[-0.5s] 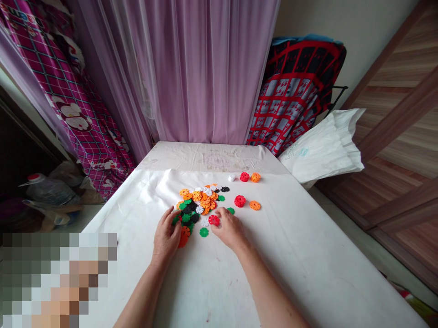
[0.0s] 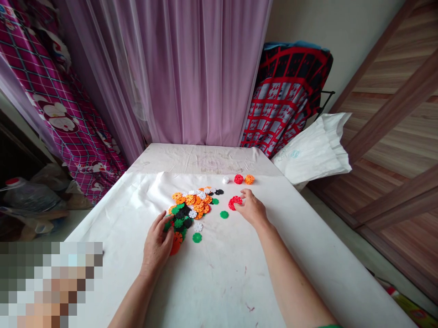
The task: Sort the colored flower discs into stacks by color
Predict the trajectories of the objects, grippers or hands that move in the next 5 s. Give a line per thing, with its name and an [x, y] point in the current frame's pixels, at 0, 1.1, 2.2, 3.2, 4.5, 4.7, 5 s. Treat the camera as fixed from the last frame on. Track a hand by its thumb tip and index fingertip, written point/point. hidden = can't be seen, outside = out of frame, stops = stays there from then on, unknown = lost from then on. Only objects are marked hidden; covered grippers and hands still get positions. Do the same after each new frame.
pile of mixed flower discs: [190, 211] [190, 211] [194, 206] [198, 214] [205, 220] [204, 220] [202, 222]
left hand: [171, 227]/[173, 218] [163, 227]/[168, 219] [195, 219]/[186, 203] [195, 227]/[193, 206] [194, 239]/[197, 223] [189, 237]/[195, 224] [194, 247]/[200, 235]
right hand: [237, 203]/[240, 193] [235, 209]/[233, 203] [216, 222]/[211, 219] [209, 218]/[203, 211] [216, 240]/[209, 242] [221, 238]/[214, 239] [221, 238]/[212, 238]

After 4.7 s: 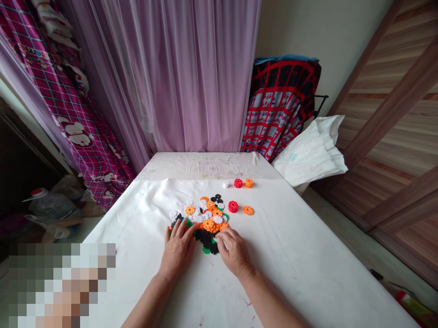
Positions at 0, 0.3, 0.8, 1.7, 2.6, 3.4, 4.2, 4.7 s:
orange flower disc: [209, 224] [209, 224] [208, 225] [255, 208] [249, 209] hidden hidden hidden
orange flower disc: hidden hidden hidden [224, 229] [224, 229] [224, 228] [250, 208] [249, 210]
left hand: [191, 240]/[197, 228] [196, 249]/[202, 238] [199, 250]/[204, 240] [189, 240]/[191, 232] [180, 233]/[179, 226] stops
right hand: [221, 239]/[214, 241] [221, 240]/[212, 240] [207, 226]/[207, 224] [253, 211]/[258, 205] [250, 214]/[252, 207] [224, 230]/[223, 226] [250, 212]/[254, 206] [248, 213]/[252, 207]

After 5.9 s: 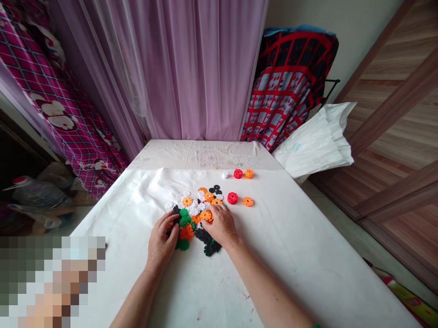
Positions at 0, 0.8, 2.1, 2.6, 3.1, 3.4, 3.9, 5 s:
orange flower disc: [207, 215] [250, 200] hidden hidden hidden hidden hidden hidden
orange flower disc: hidden [209, 217] [209, 217] [215, 213] [249, 199] [249, 198] [249, 199] hidden
orange flower disc: hidden hidden hidden hidden [224, 219] [224, 219] [224, 219] [227, 208]
left hand: [177, 223]/[178, 216] [177, 223]/[178, 217] [177, 224]/[179, 216] [177, 223]/[179, 217] [177, 223]/[179, 217] [178, 223]/[179, 217] [177, 223]/[179, 216] [182, 232]/[183, 221]
right hand: [206, 219]/[205, 213] [248, 203]/[253, 194] [205, 220]/[207, 215] [214, 215]/[215, 207] [247, 202]/[253, 195] [247, 202]/[252, 195] [246, 203]/[250, 195] [228, 212]/[233, 204]

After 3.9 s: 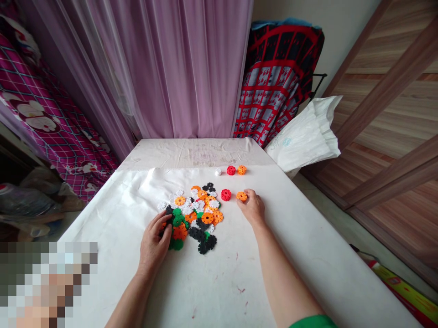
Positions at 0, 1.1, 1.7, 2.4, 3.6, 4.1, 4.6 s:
orange flower disc: [218, 217] [220, 206] [241, 195] hidden hidden hidden hidden
orange flower disc: [181, 232] [181, 232] [181, 232] [181, 234] [241, 194] hidden hidden
left hand: [169, 224]/[171, 217] [175, 232]/[176, 221] [171, 234]/[171, 222] [172, 242]/[168, 223] [175, 246]/[170, 224] [193, 251]/[194, 227] [187, 253]/[191, 236]
right hand: [239, 200]/[243, 192] [221, 210]/[225, 202] [240, 198]/[245, 192] [183, 239]/[179, 234] [243, 196]/[247, 189] [215, 222]/[208, 219] [220, 239]/[210, 242]

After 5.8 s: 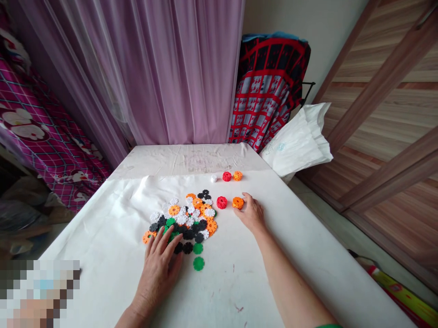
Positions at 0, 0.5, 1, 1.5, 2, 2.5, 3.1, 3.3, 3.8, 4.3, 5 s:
stack of orange flower discs: [237, 202] [241, 188] [242, 181] stops
red flower disc: hidden hidden hidden hidden hidden hidden hidden [161, 251] [159, 254] [156, 257] [224, 196]
left hand: [176, 252]/[181, 236] [175, 254]/[181, 236] [175, 254]/[182, 235] [175, 254]/[182, 236] [176, 255]/[182, 236] [172, 249]/[177, 237] [151, 239]/[155, 229] [153, 242]/[159, 231] [147, 240]/[157, 232] [146, 239]/[156, 232] [165, 247]/[168, 231]
right hand: [237, 208]/[242, 195] [240, 190]/[246, 180] [237, 183]/[245, 178] [238, 186]/[245, 179] [238, 186]/[244, 185] [228, 204]/[231, 196] [226, 208]/[229, 198] [214, 221]/[210, 217] [166, 255]/[160, 258] [151, 263]/[157, 251] [226, 193]/[228, 193]

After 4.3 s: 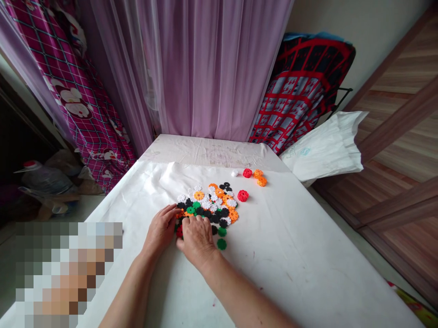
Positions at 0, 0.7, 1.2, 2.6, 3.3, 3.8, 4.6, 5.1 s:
stack of red flower discs: [242, 196] [242, 196] [242, 196] [242, 196] [242, 196] [242, 196] [242, 194] [246, 184]
red flower disc: [180, 232] [244, 189] hidden hidden hidden hidden hidden hidden
red flower disc: hidden hidden hidden [216, 200] [249, 185] [243, 192] hidden hidden
left hand: [174, 215]/[181, 211] [189, 225]/[192, 211] stops
right hand: [178, 236]/[183, 227] [248, 186]/[250, 187] [250, 188]/[248, 189] [220, 204]/[218, 205] [253, 188]/[252, 190] [248, 192]/[249, 193] [241, 199]/[234, 191] [246, 188]/[242, 182]

